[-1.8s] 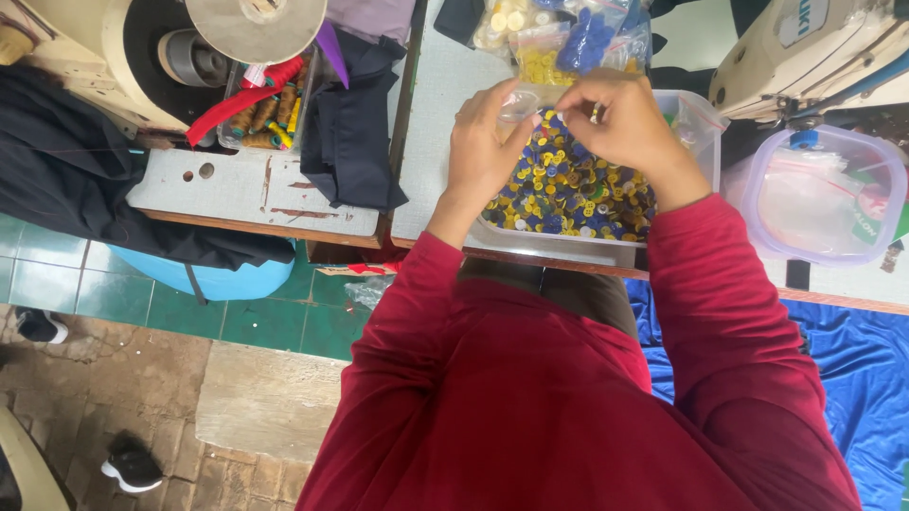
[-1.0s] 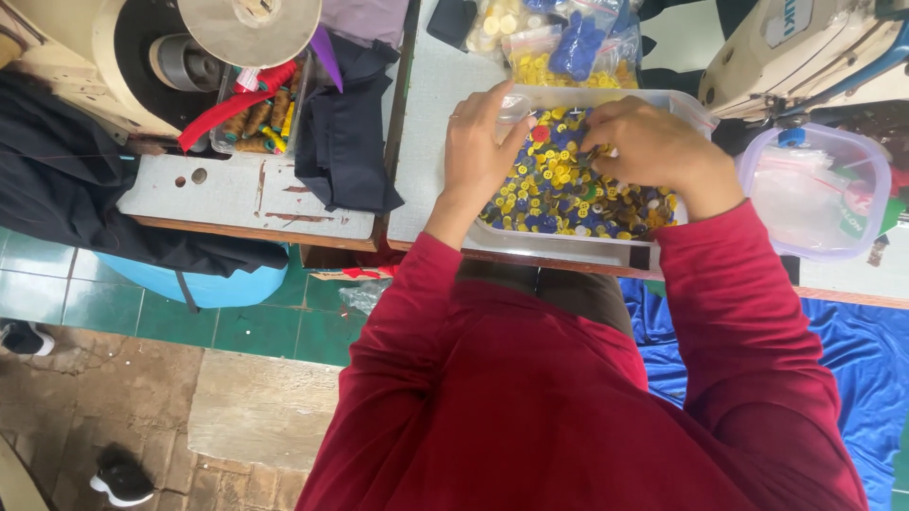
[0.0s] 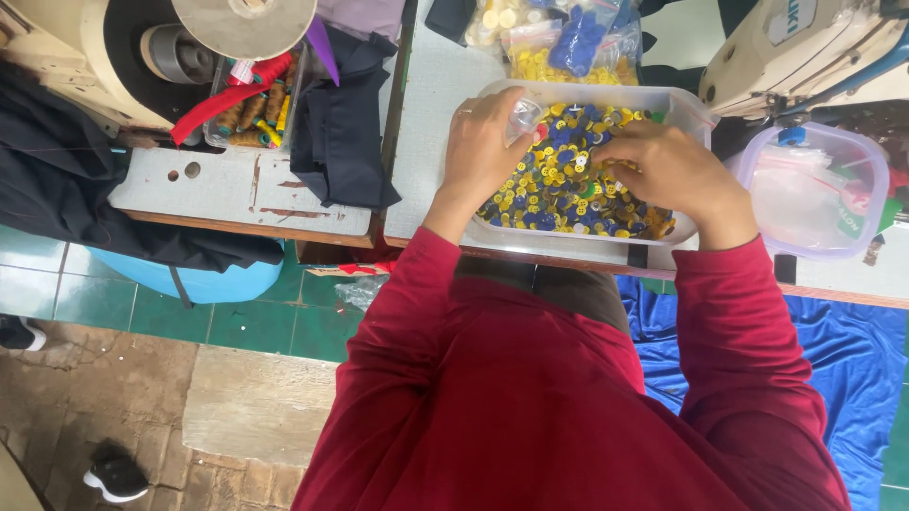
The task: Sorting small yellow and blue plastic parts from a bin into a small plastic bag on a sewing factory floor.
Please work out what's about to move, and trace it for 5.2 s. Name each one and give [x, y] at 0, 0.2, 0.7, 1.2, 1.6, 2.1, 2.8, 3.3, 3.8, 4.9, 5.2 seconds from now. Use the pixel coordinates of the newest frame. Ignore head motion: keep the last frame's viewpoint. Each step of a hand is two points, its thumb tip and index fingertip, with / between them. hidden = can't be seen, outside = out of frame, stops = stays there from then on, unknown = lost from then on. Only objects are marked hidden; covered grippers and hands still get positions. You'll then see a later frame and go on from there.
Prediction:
small clear plastic bag: [523, 116] [523, 117] [530, 121] [529, 122] [528, 122] [532, 123] stops
left hand: [533, 131]/[522, 91] [534, 131]/[523, 89] [537, 135]/[530, 94] [537, 136]/[531, 96] [538, 135]/[532, 98] [537, 139]/[534, 102] [538, 139]/[535, 98] [539, 138]/[534, 99] [543, 150]/[545, 110] [543, 145]/[538, 103] [543, 144]/[539, 102]
right hand: [609, 166]/[593, 165] [599, 165]/[592, 164] [621, 173]/[611, 173] [604, 176]/[599, 176] [606, 146]/[602, 149] [572, 98]/[573, 91] [617, 150]/[613, 153] [621, 151]/[616, 138] [556, 127]/[548, 110] [613, 120]/[605, 123] [634, 120]/[615, 119]

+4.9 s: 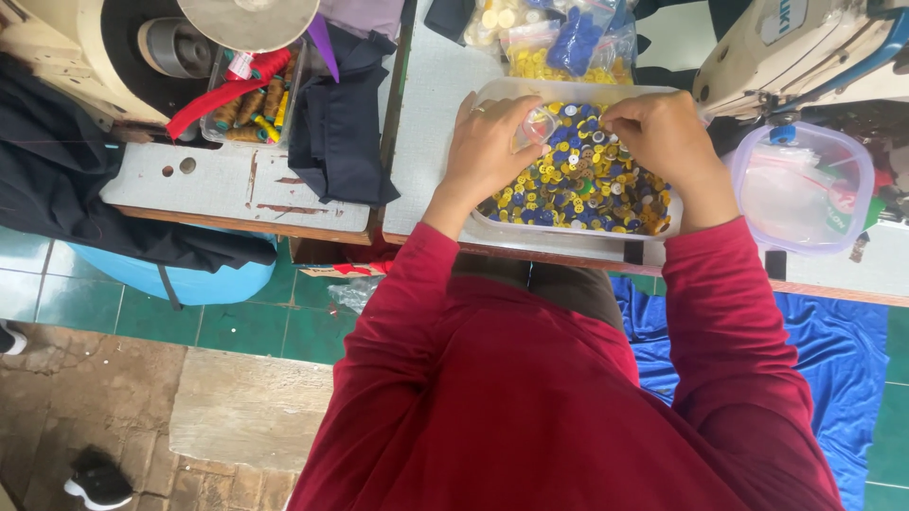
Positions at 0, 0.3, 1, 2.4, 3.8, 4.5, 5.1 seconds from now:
right hand: [611, 120]/[603, 123] [631, 120]/[613, 119] [624, 142]/[620, 146] [607, 123]/[603, 128] [608, 152]/[599, 158] [563, 125]/[559, 129] [625, 147]/[605, 160]

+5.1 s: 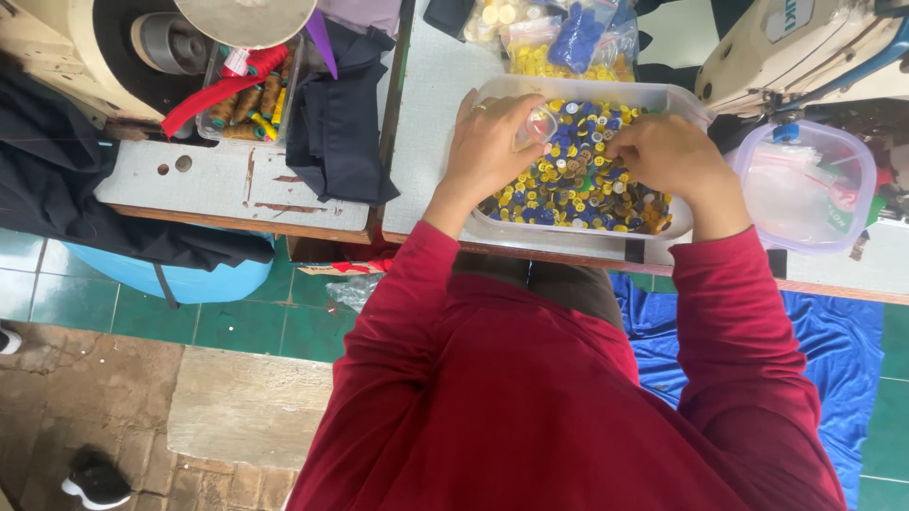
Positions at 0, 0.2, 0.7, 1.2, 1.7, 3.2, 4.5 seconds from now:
small clear plastic bag: [537, 126] [536, 127] [537, 125] [539, 127] [533, 119] [527, 108] [536, 118]
left hand: [546, 143]/[541, 103] [545, 143]/[542, 100] [545, 143]/[542, 103] [546, 145]/[544, 100] [541, 134]/[538, 96] [523, 121]/[527, 87] [534, 136]/[535, 101]
right hand: [628, 144]/[608, 158] [622, 136]/[600, 147] [595, 149]/[587, 147] [575, 129]/[570, 126] [565, 168]/[558, 169] [537, 145]/[537, 147] [559, 103]/[548, 105]

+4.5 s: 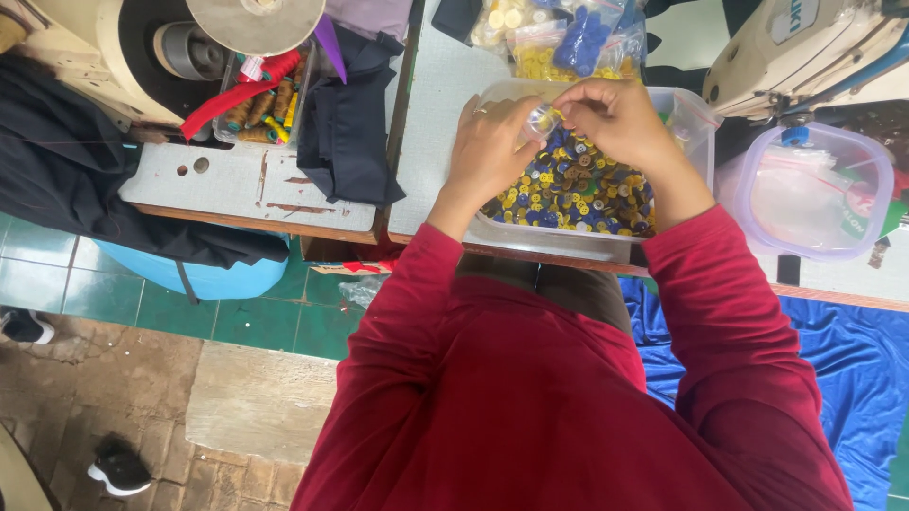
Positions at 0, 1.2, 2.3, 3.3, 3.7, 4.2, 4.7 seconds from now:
right hand: [564, 107]/[552, 109] [536, 184]/[514, 179] [544, 138]/[552, 136] [557, 186]/[549, 193] [552, 187]/[551, 181] [552, 173]/[549, 175] [556, 118]/[554, 112]

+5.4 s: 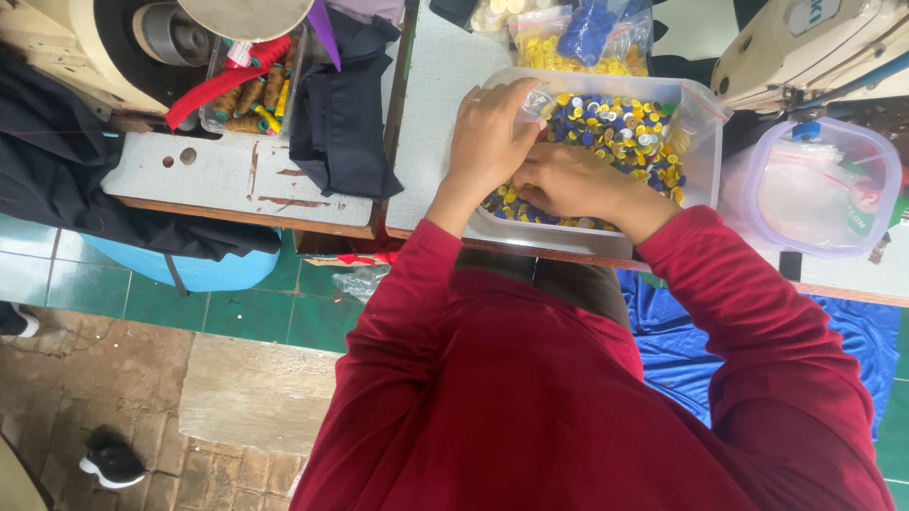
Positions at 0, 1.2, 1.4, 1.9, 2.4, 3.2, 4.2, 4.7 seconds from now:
right hand: [521, 192]/[529, 196] [531, 175]/[513, 175] [532, 185]/[506, 188] [519, 179]/[503, 173] [530, 188]/[529, 191] [539, 186]/[535, 196] [584, 128]/[581, 134] [596, 118]/[579, 131]

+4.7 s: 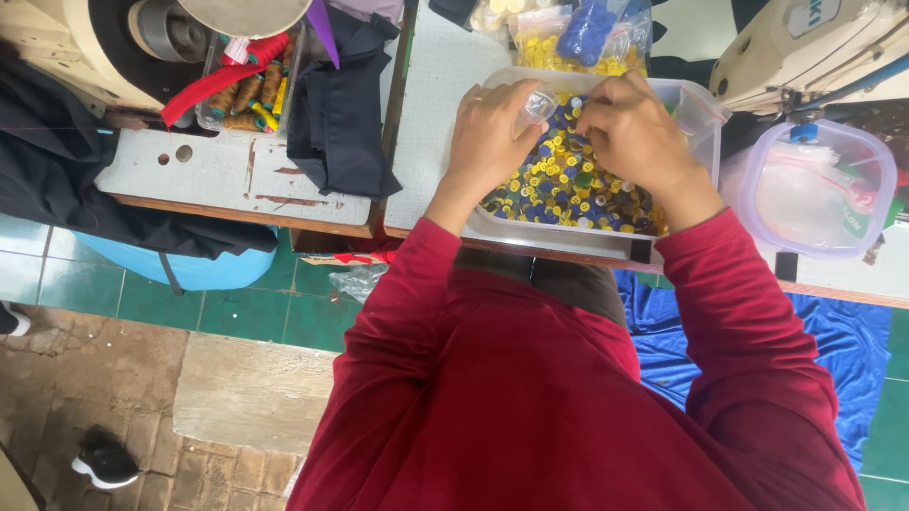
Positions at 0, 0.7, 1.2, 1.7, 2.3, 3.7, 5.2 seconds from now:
right hand: [597, 117]/[579, 130] [569, 163]/[567, 165] [575, 152]/[574, 152] [574, 149]/[563, 158] [577, 123]/[576, 127] [602, 101]/[598, 94] [573, 109]/[571, 109]

